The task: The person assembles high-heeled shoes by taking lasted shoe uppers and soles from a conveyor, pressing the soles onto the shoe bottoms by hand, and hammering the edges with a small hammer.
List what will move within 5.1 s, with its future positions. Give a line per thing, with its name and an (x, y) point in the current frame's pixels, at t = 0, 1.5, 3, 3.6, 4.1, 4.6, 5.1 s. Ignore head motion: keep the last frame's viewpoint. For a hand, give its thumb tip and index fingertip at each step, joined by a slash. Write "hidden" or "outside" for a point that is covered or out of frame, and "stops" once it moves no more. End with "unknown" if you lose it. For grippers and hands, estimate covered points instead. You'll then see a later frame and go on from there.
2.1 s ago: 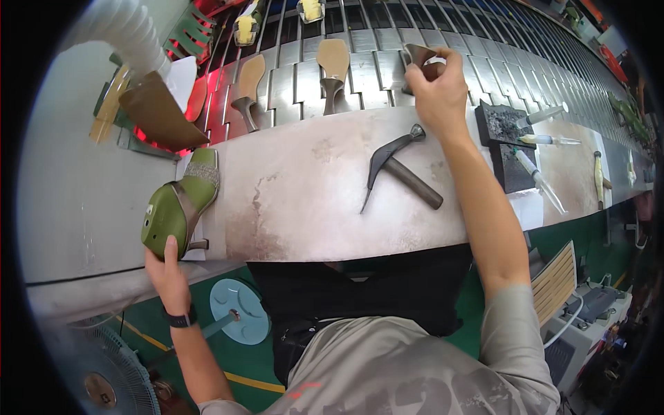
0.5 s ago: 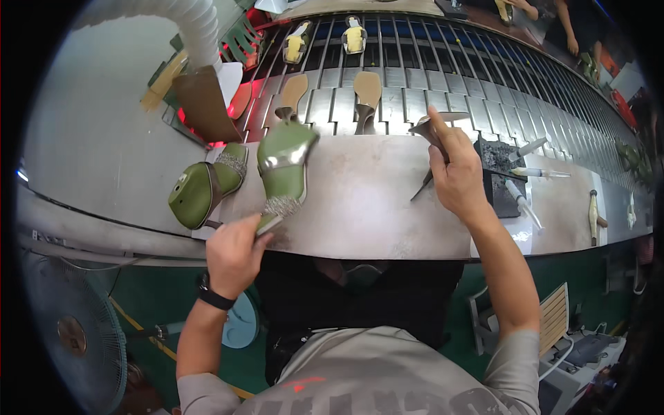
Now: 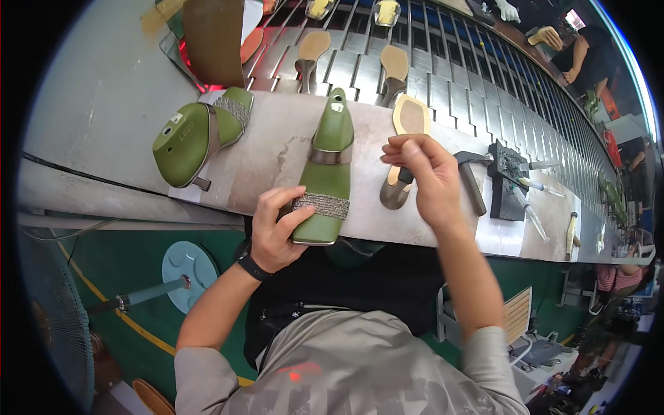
tan sole with metallic heel: (405, 140) (430, 256) (389, 241) (435, 183) (385, 254) (358, 273) (301, 250)
sandal upper on green last: (328, 171) (365, 160) (362, 193) (388, 171) (372, 198) (339, 215) (323, 216)
left hand: (317, 225)/(310, 205) (369, 124)/(382, 83) (323, 141)/(413, 167) (401, 91)/(429, 74) (352, 213)/(388, 174) (343, 224)/(328, 208) (290, 196)/(274, 176)
right hand: (390, 161)/(386, 163) (428, 268)/(408, 257) (396, 254)/(371, 269) (454, 161)/(416, 165) (401, 259)/(376, 278) (335, 298)/(342, 290) (319, 274)/(335, 269)

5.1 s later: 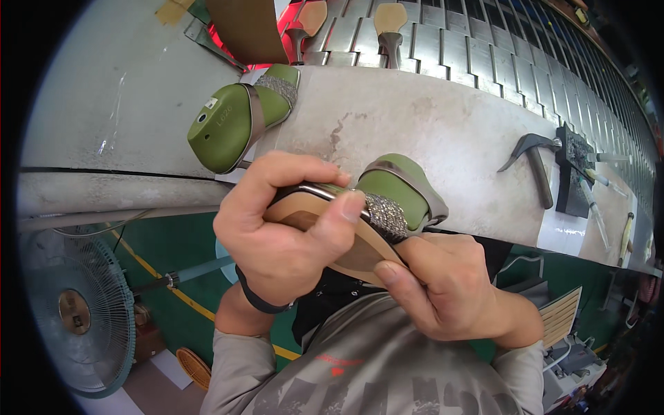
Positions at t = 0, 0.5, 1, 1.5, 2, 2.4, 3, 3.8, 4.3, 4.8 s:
tan sole with metallic heel: (358, 254) (351, 240) (350, 238) (394, 243) (464, 164) (435, 206) (415, 212) (437, 184) (451, 188) (456, 184)
sandal upper on green last: (384, 202) (372, 195) (371, 194) (416, 200) (450, 187) (409, 204) (399, 194) (413, 191) (425, 192) (430, 192)
left hand: (346, 189)/(327, 166) (283, 169)/(282, 162) (281, 172)/(281, 164) (393, 187)/(377, 154) (361, 114)/(405, 121) (408, 105)/(432, 129) (370, 108)/(433, 142) (437, 97)/(446, 107) (455, 90)/(455, 108) (449, 83)/(453, 98)
right hand: (377, 275)/(394, 269) (386, 244)/(399, 235) (384, 242)/(405, 237) (424, 240)/(456, 199) (544, 206)/(533, 179) (458, 212)/(479, 145) (436, 211)/(429, 181) (435, 146)/(447, 123) (430, 147)/(443, 151) (444, 167)/(444, 140)

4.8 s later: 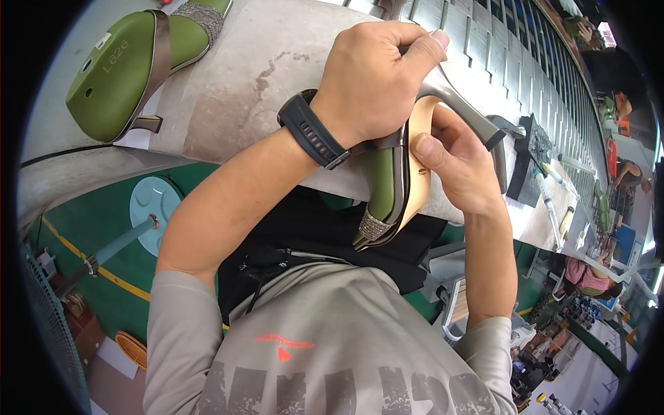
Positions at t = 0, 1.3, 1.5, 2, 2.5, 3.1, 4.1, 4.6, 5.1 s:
tan sole with metallic heel: (419, 161) (343, 133) (337, 167) (333, 167) (341, 196) (342, 198) (390, 142) (404, 130) (410, 135)
sandal upper on green last: (384, 166) (339, 101) (332, 121) (337, 113) (346, 109) (361, 108) (379, 109) (385, 109) (387, 109)
small black cobbler's hammer: (500, 135) (500, 135) (500, 135) (500, 135) (500, 135) (500, 135) (500, 163) (502, 138) (511, 88)
left hand: (443, 41)/(435, 59) (305, 134)/(260, 67) (314, 195)/(309, 122) (340, 213)/(328, 127) (324, 154)/(320, 133) (357, 144)/(343, 101) (382, 140)/(420, 50) (369, 150)/(425, 60) (373, 157)/(427, 64)
right hand: (410, 140)/(405, 104) (361, 158)/(385, 91) (358, 161)/(375, 85) (357, 157)/(364, 92) (371, 139)/(384, 123) (389, 137)/(403, 79) (475, 141)/(478, 122) (468, 126)/(465, 101) (480, 69)/(468, 61)

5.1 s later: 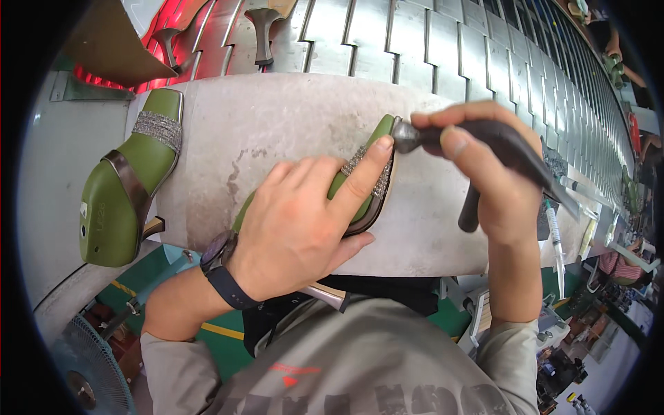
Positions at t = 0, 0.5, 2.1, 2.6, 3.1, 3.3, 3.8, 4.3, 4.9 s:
tan sole with metallic heel: (373, 223) (323, 293) (311, 256) (308, 259) (301, 275) (305, 285) (358, 219) (430, 328) (319, 286)
sandal upper on green last: (348, 197) (348, 198) (330, 202) (335, 204) (357, 192) (354, 200) (347, 183) (307, 311) (288, 313)
small black cobbler's hammer: (493, 150) (463, 245) (349, 314) (347, 317) (415, 284) (447, 260) (474, 138) outside outside
left hand: (347, 239)/(382, 138) (349, 237)/(382, 136) (335, 203)/(338, 156) (335, 200)/(339, 157) (366, 221)/(369, 120) (359, 227)/(368, 123) (363, 212)/(360, 84) (423, 319)/(472, 289) (368, 351)/(364, 369)
right hand: (446, 135)/(435, 119) (417, 234)/(420, 205) (327, 289)/(329, 273) (338, 275)/(338, 262) (393, 259)/(407, 232) (414, 243)/(424, 209) (439, 104)/(428, 101) outside outside/(412, 382)

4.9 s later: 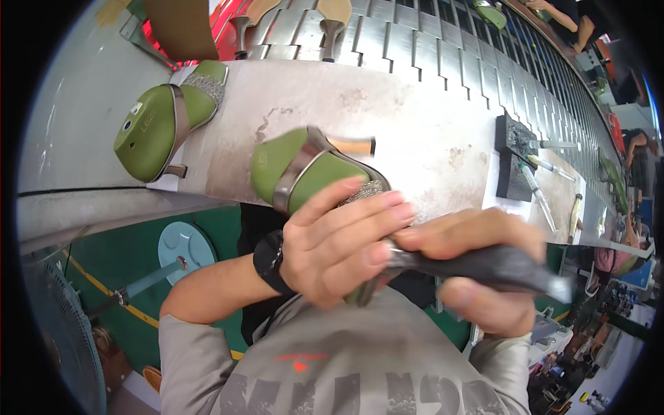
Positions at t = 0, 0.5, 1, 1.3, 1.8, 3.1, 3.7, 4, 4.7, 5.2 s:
tan sole with metallic heel: (348, 148) (321, 130) (320, 131) (316, 128) (319, 129) (321, 129) (324, 136) (330, 147) (320, 138) (322, 142)
sandal upper on green last: (316, 182) (296, 151) (295, 149) (292, 148) (295, 151) (297, 151) (298, 151) (297, 158) (290, 150) (297, 151)
small black cobbler's hammer: (482, 268) (417, 246) (405, 163) (400, 173) (390, 265) (458, 189) (386, 185) (380, 142) (366, 84) (347, 90)
left hand: (383, 255)/(388, 220) (357, 215)/(329, 165) (361, 221)/(326, 169) (352, 210)/(331, 168) (341, 196)/(334, 170) (359, 218)/(333, 172) (335, 199)/(337, 181) (340, 209)/(342, 193) (318, 199)/(322, 162) (316, 199)/(290, 93)
right hand: (440, 294)/(436, 242) (387, 250)/(389, 222) (392, 173)/(379, 154) (383, 196)/(375, 169) (365, 271)/(358, 252) (444, 181)/(447, 160) (384, 216)/(386, 185) (383, 179)/(381, 162) (371, 65)/(364, 76) (361, 73)/(348, 98)

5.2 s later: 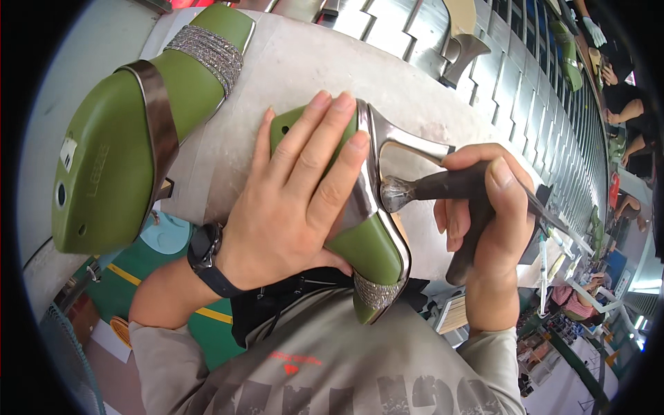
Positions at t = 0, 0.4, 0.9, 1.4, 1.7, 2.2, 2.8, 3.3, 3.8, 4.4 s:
tan sole with metallic heel: (392, 213) (387, 207) (381, 195) (387, 136) (391, 136) (396, 131) (413, 130) (408, 120) (427, 266) (424, 285)
sandal upper on green last: (353, 213) (348, 209) (348, 215) (365, 215) (368, 216) (372, 211) (384, 204) (377, 202) (388, 260) (388, 321)
small black cobbler's hammer: (472, 187) (471, 147) (469, 150) (511, 287) (493, 265) (499, 257) (483, 288) (495, 263) (490, 221) (490, 221)
left hand: (357, 261)/(368, 127) (360, 256)/(366, 126) (357, 257)/(365, 130) (362, 250)/(414, 211) (362, 242)/(418, 208) (367, 243)/(423, 208) (385, 233)/(424, 196) (376, 227)/(422, 192) (370, 288)/(430, 251) (393, 384)/(396, 288)
right hand: (494, 162)/(446, 163) (468, 95)/(428, 130) (446, 123)/(424, 160) (542, 303)/(526, 269) (508, 260)/(472, 243) (513, 253)/(474, 233) (508, 293)/(473, 264) (516, 259)/(476, 240) (410, 329)/(444, 261) (426, 369)/(406, 290)

